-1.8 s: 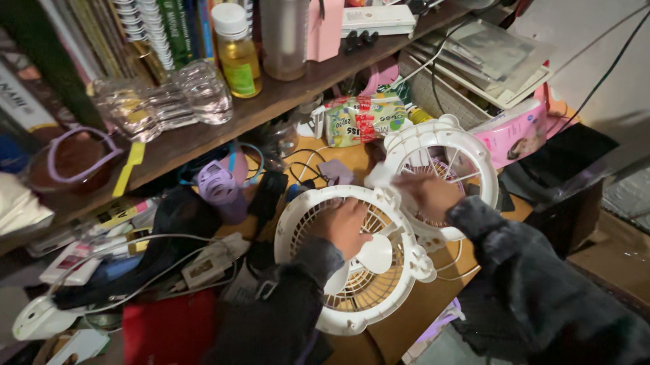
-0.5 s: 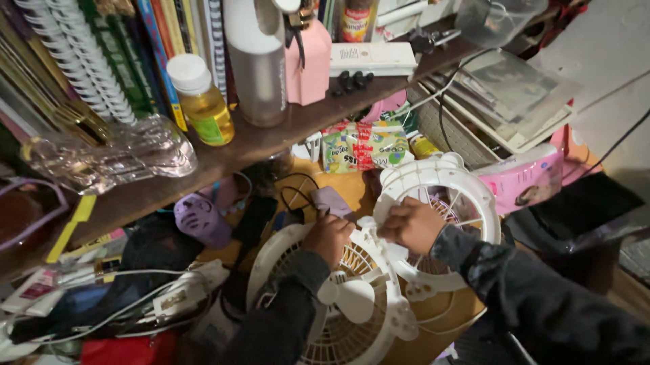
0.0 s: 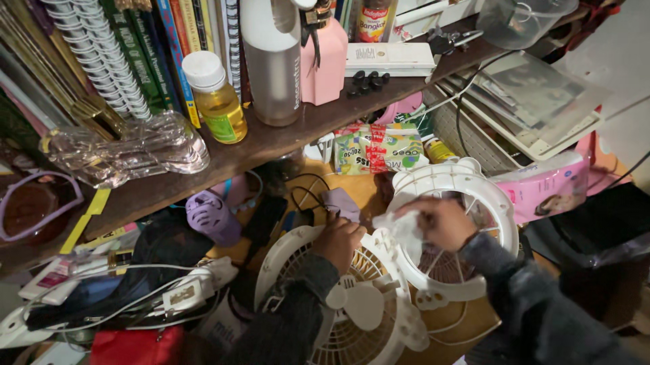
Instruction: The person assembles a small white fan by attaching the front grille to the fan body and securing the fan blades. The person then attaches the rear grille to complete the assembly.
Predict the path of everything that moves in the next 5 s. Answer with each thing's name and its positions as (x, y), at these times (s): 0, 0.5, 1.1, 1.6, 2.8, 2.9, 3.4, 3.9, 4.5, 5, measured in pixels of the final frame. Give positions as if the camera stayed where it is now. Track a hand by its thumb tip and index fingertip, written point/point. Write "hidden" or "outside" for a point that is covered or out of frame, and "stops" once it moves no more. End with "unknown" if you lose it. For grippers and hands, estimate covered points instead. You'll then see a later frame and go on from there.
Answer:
white cleaning wipe: (402, 231) (383, 235) (375, 235) (380, 208) (376, 255) (375, 254) (388, 249) (404, 265) (378, 232) (386, 240)
white fan body with blades: (337, 300) (337, 304) (337, 302) (337, 303) (337, 313) stops
right hand: (420, 226)/(398, 212) (396, 235)/(385, 229) (390, 240)/(381, 236) (386, 222)/(378, 214) (381, 254)/(375, 253) (381, 250)/(375, 248) (388, 236)/(383, 228) (408, 260)/(405, 252) (405, 240)/(382, 234) (398, 247)/(390, 237)

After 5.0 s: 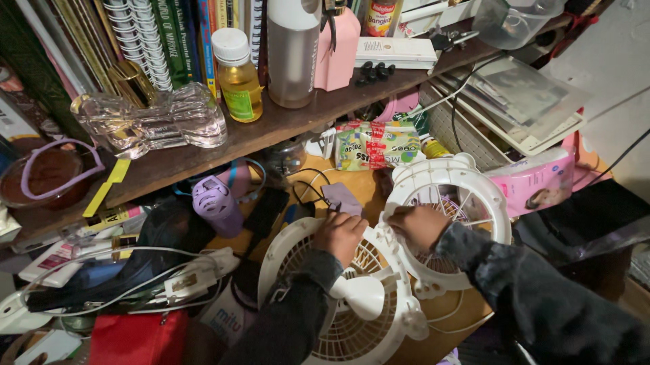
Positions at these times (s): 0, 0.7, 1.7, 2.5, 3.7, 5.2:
white cleaning wipe: (386, 225) (397, 240) (395, 235) (386, 232) (397, 238) (381, 230)
left hand: (361, 232)/(364, 224) (362, 233)/(366, 224) (359, 232)/(363, 222) (359, 233)/(366, 223) (369, 240)/(376, 231) (364, 240)/(366, 233)
right hand: (397, 231)/(390, 222) (406, 244)/(402, 236) (415, 239)/(406, 231) (412, 239)/(392, 233) (418, 238)/(400, 231) (400, 266)/(391, 251)

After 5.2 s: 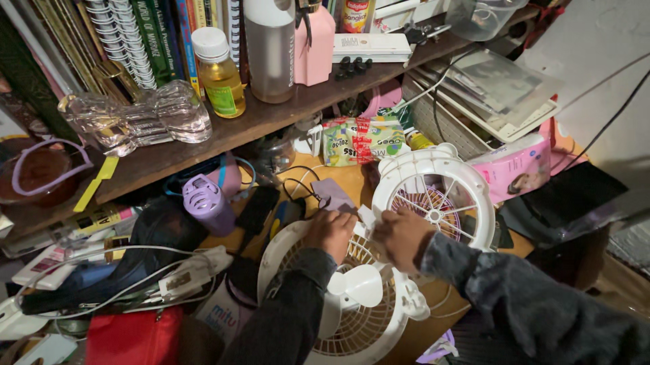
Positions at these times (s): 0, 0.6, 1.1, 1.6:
white cleaning wipe: (368, 219) (369, 222) (383, 208) (386, 211)
right hand: (387, 252)/(378, 239) (383, 248)/(384, 242) (398, 214)/(394, 207) (397, 211)/(394, 206)

